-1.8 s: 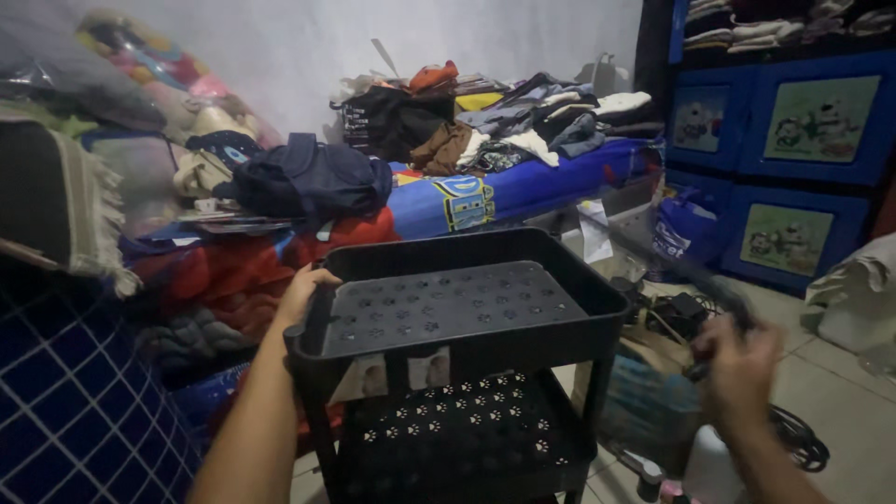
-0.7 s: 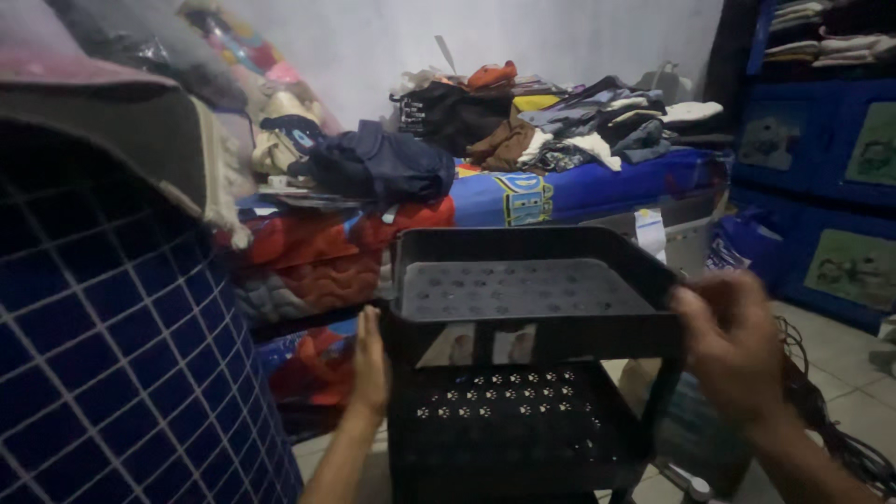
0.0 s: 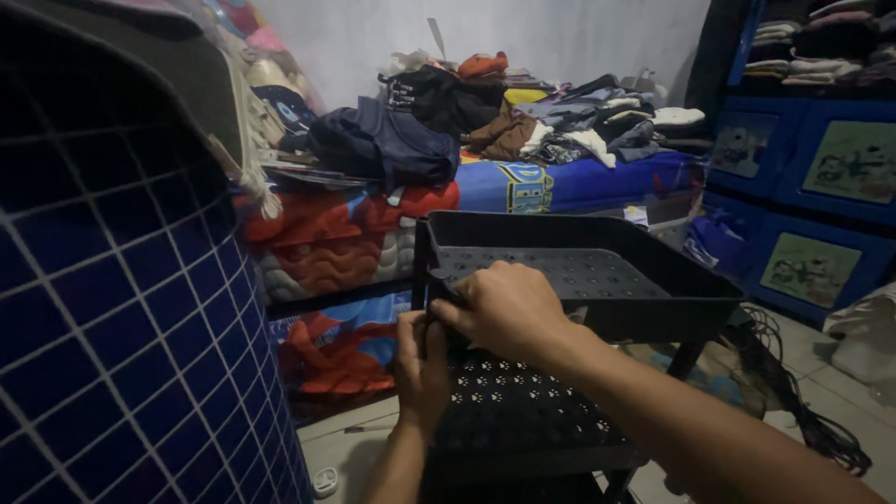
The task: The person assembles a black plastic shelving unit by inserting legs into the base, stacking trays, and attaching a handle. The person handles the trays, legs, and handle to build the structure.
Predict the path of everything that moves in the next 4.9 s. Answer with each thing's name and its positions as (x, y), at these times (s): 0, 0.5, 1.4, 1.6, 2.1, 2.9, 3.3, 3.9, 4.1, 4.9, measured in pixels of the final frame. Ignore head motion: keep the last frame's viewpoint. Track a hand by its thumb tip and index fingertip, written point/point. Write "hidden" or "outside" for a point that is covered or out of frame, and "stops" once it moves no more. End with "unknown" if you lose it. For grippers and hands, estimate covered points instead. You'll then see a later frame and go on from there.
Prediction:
black plastic shelving cart: (560, 350) (554, 353) (550, 354) (548, 351) (545, 355) (516, 352) (513, 345) (502, 360) (499, 357) (494, 356)
left hand: (435, 322)/(436, 319) (444, 323)/(448, 324) (456, 336)/(444, 323) (457, 336)/(444, 323) (445, 325)/(445, 328) (493, 341)/(471, 322) (433, 295)/(428, 290) (437, 331)/(416, 320) (436, 333)/(415, 323) (434, 331)/(415, 328)
right hand: (439, 312)/(471, 317) (440, 303)/(463, 310) (469, 355)/(451, 258) (467, 352)/(446, 257) (464, 345)/(445, 251) (560, 370)/(530, 270) (510, 334)/(519, 268) (460, 337)/(400, 256) (445, 339)/(398, 254) (439, 340)/(383, 266)

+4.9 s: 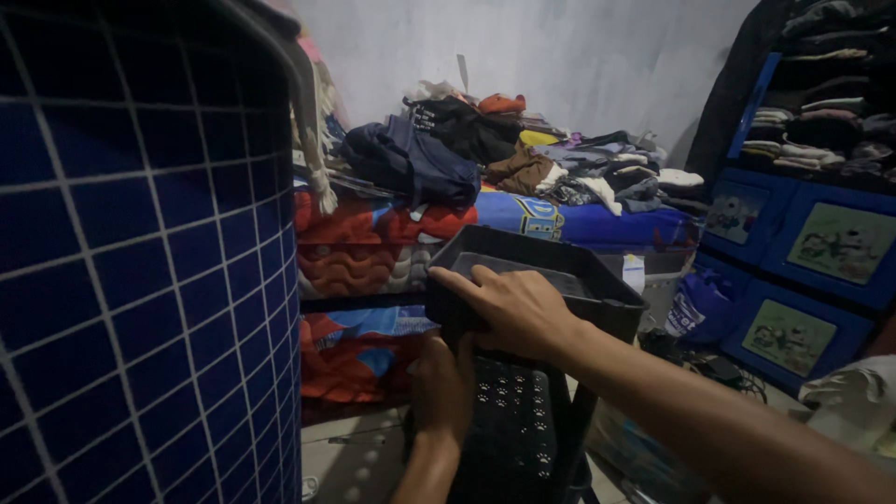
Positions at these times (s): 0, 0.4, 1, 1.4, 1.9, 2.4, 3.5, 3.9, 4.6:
black plastic shelving cart: (525, 364) (525, 364) (527, 361) (527, 357) (519, 357) (526, 362) (533, 364) (537, 370) (541, 353)
left hand: (466, 336)/(446, 332) (468, 336)/(448, 337) (462, 333)/(449, 327) (434, 317)/(461, 338) (437, 314)/(458, 329) (447, 327)/(447, 313) (473, 338)/(445, 321) (475, 336)/(452, 320) (455, 331)/(470, 350)
right hand: (477, 342)/(436, 266) (479, 343)/(434, 266) (474, 338)/(456, 275) (432, 301)/(445, 283) (427, 291)/(442, 280) (478, 344)/(451, 260) (479, 345)/(460, 266) (485, 342)/(449, 261) (525, 362)/(511, 348)

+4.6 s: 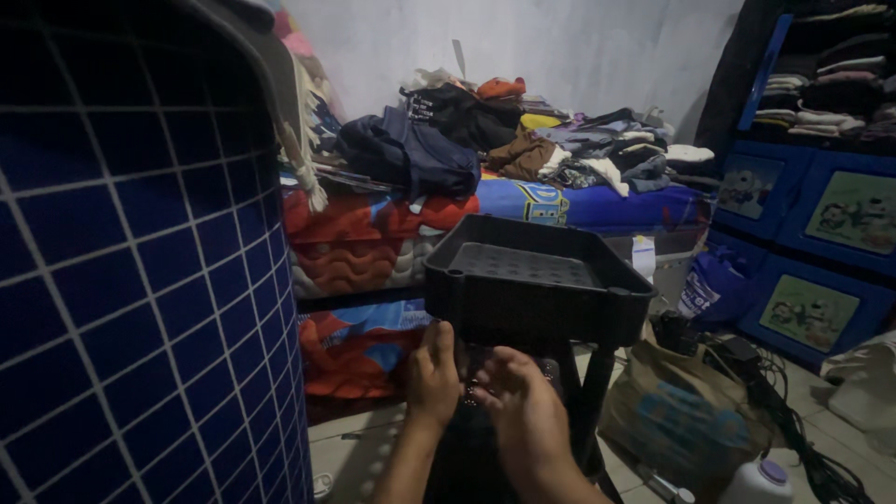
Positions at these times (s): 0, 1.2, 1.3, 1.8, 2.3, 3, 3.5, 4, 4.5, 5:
black plastic shelving cart: (532, 343) (534, 326) (533, 327) (541, 324) (543, 326) (538, 341) (521, 344) (548, 349) (536, 348) (549, 346)
left hand: (442, 326)/(460, 344) (460, 326)/(474, 353) (458, 327)/(474, 354) (472, 325)/(480, 341) (485, 325)/(487, 332) (464, 355)/(458, 342) (401, 341)/(396, 347) (442, 350)/(383, 318) (432, 372)/(405, 345) (449, 407)/(400, 383)
right hand: (513, 355)/(498, 341) (529, 290)/(503, 271) (529, 298)/(502, 279) (536, 299)/(510, 278) (552, 245)/(524, 218) (487, 334)/(468, 343) (455, 341)/(462, 366) (601, 369)/(618, 386) (589, 420)/(592, 432) (652, 365)/(654, 365)

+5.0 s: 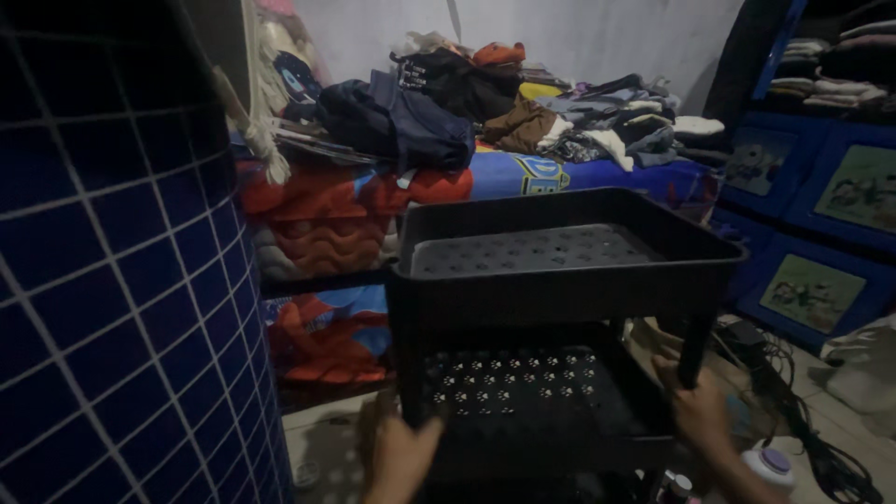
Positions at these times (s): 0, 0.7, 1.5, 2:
black plastic shelving cart: (553, 336) (538, 340) (537, 351) (546, 350)
left hand: (445, 402)/(392, 374) (446, 369)/(436, 350) (450, 359)/(447, 350) (461, 360)/(452, 354)
right hand: (662, 357)/(663, 356) (617, 366)/(645, 345) (536, 327)/(500, 299) (522, 301)/(496, 282)

